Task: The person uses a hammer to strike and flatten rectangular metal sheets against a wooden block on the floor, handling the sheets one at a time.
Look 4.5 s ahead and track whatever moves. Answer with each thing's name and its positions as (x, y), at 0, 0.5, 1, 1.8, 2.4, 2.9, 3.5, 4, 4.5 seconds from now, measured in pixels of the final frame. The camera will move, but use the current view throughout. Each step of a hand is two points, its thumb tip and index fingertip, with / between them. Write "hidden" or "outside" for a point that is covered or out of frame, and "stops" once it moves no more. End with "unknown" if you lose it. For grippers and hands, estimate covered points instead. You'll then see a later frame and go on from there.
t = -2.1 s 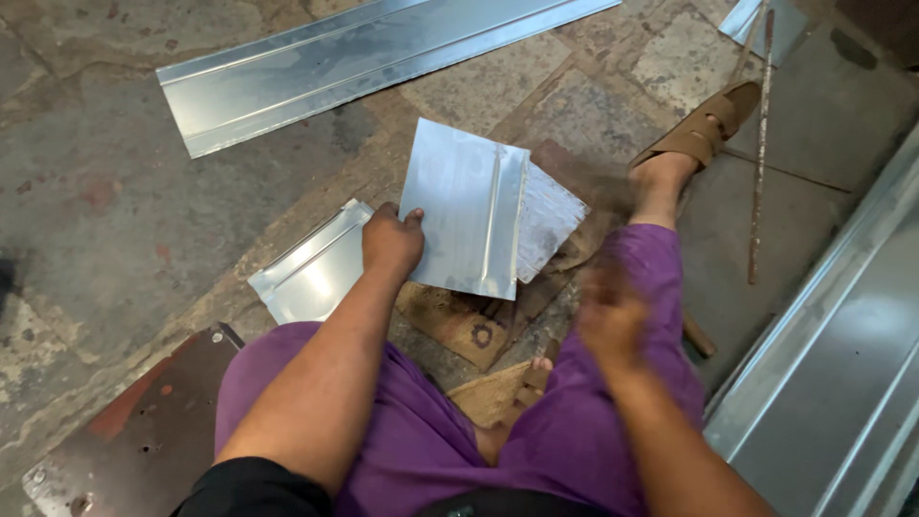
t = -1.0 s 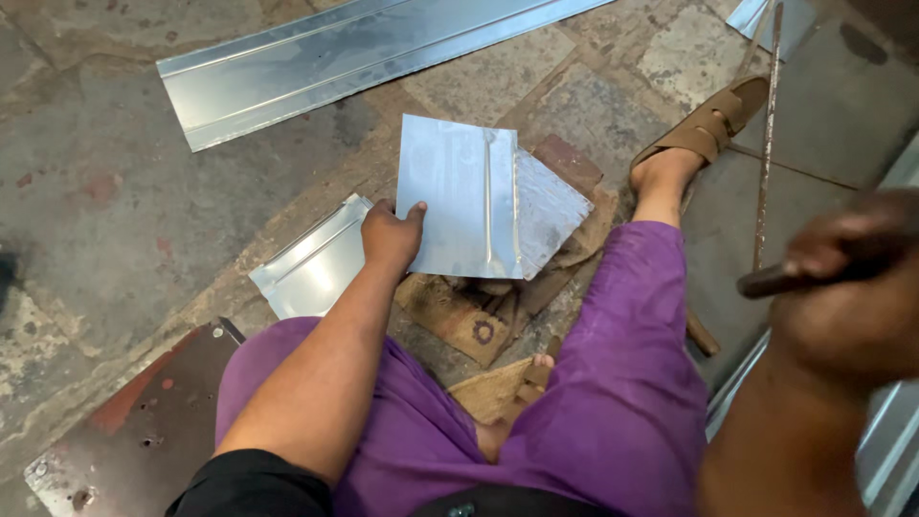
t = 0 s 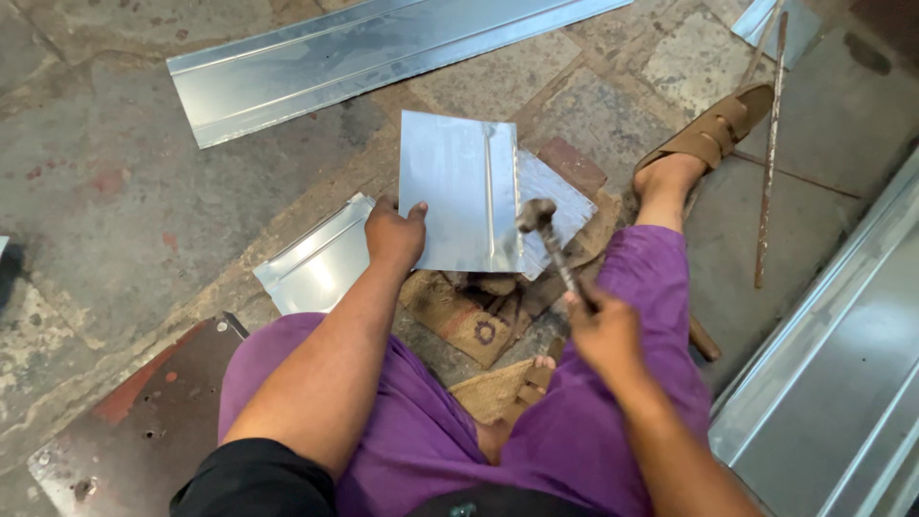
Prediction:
small rectangular metal sheet: (459, 192) (457, 189) (456, 191) (458, 197) (492, 227) (478, 213) (470, 237) stops
metal hammer: (561, 263) (829, 304) (722, 231) (592, 296) (604, 302) (612, 303) outside (711, 165) (596, 223)
left hand: (421, 206)/(400, 208) (417, 203)/(397, 205) (416, 202)/(395, 205) (418, 194)/(419, 200) (434, 226)/(447, 206) (444, 229)/(420, 230) (444, 227)/(402, 222) stops
right hand: (579, 290)/(583, 274) (772, 314)/(754, 289) (670, 294)/(664, 279) (600, 306)/(585, 310) (600, 305)/(594, 310) (604, 306)/(601, 312) (854, 231)/(838, 233) (675, 223)/(693, 206) (594, 226)/(609, 215)

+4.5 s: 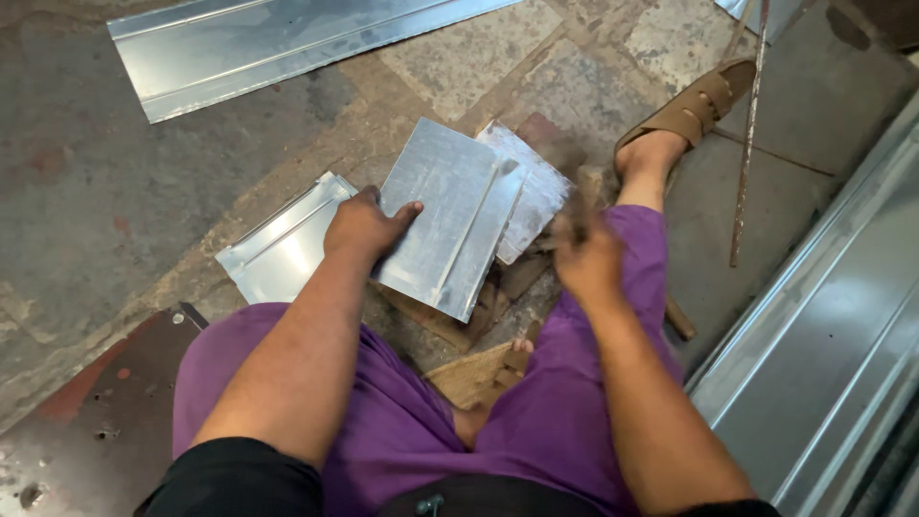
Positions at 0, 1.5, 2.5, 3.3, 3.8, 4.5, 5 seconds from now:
metal hammer: (577, 208) (625, 170) (762, 240) (546, 248) (789, 234) (703, 248) (847, 215)
right hand: (575, 212)/(590, 200) (614, 199)/(628, 211) (656, 230)/(664, 229) (550, 260)/(560, 237) (667, 230)/(676, 218) (640, 241)/(642, 237) (760, 208)/(761, 209)

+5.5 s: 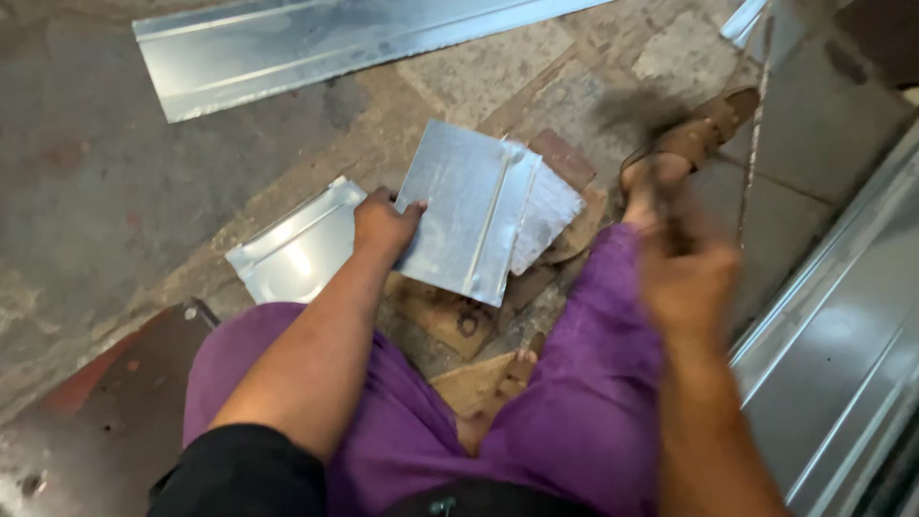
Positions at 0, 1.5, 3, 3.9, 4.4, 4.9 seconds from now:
small rectangular metal sheet: (465, 211) (457, 195) (454, 189) (446, 190) stops
metal hammer: (661, 194) (817, 247) (583, 262) (614, 232) (542, 263) (688, 278)
left hand: (425, 202)/(397, 197) (426, 211)/(389, 200) (428, 208)/(382, 199) stops
right hand: (640, 223)/(651, 219) (704, 232)/(697, 250) (581, 264)/(588, 250) (603, 253)/(622, 227) (549, 277)/(565, 244) (601, 277)/(611, 257)

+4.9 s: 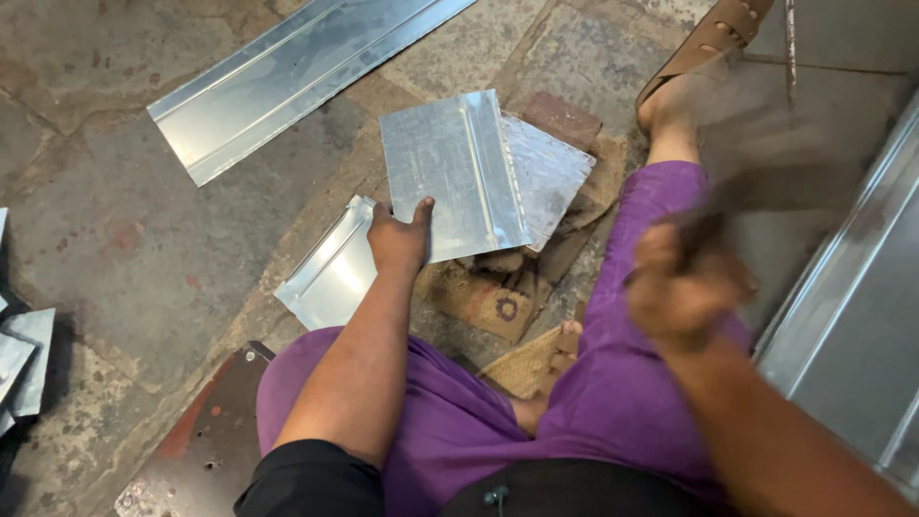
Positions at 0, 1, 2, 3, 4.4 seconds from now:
small rectangular metal sheet: (452, 177) (455, 176) (471, 195) (483, 206) (496, 197)
metal hammer: (711, 218) (627, 210) (683, 160) (595, 179) (754, 41)
left hand: (430, 202)/(396, 211) (433, 197)/(399, 208) (442, 207)/(403, 196) (448, 209)/(413, 206) (458, 205)/(426, 205)
right hand: (616, 237)/(623, 215) (623, 256)/(636, 214) (660, 208)/(673, 173) (594, 202)/(605, 181) (682, 114)/(694, 88)

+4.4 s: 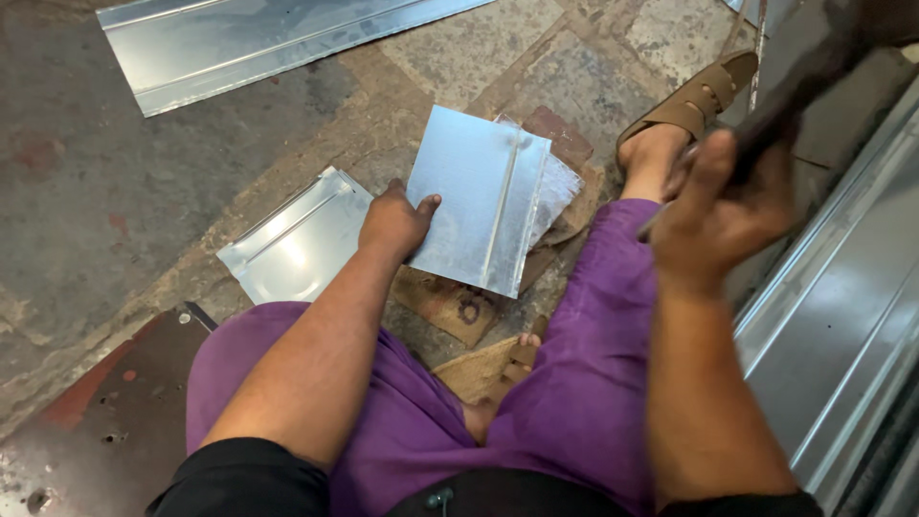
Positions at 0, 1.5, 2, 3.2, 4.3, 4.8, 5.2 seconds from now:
small rectangular metal sheet: (475, 200) (475, 195) (474, 193) (470, 188) (463, 187) (461, 183) (461, 178)
metal hammer: (775, 108) (567, 185) (784, 157) (810, 131) (596, 197) (542, 225) (815, 165)
right hand: (698, 160)/(706, 138) (572, 194)/(584, 170) (707, 179)/(701, 172) (739, 168)/(735, 165) (582, 227)/(593, 206) (556, 242)/(570, 222) (721, 211)/(726, 195)

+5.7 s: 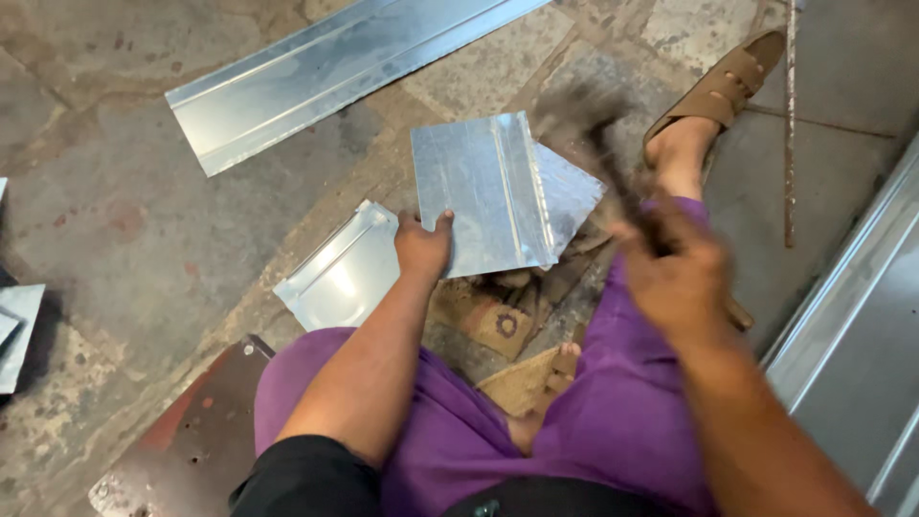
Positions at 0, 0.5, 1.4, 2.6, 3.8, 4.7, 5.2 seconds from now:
small rectangular metal sheet: (481, 195) (477, 195) (472, 188) (499, 210) stops
metal hammer: (620, 184) (564, 244) (567, 260) (621, 313) (580, 154) (703, 66) (632, 85)
left hand: (449, 211)/(419, 215) (446, 212)/(416, 218) (444, 209)/(415, 213) (426, 203)/(428, 181) (466, 215)/(434, 211) stops
right hand: (617, 228)/(638, 195) (573, 270)/(580, 235) (578, 289)/(580, 253) (614, 310)/(616, 320) (577, 179)/(588, 143) (652, 122)/(667, 93) (623, 141)/(635, 117)

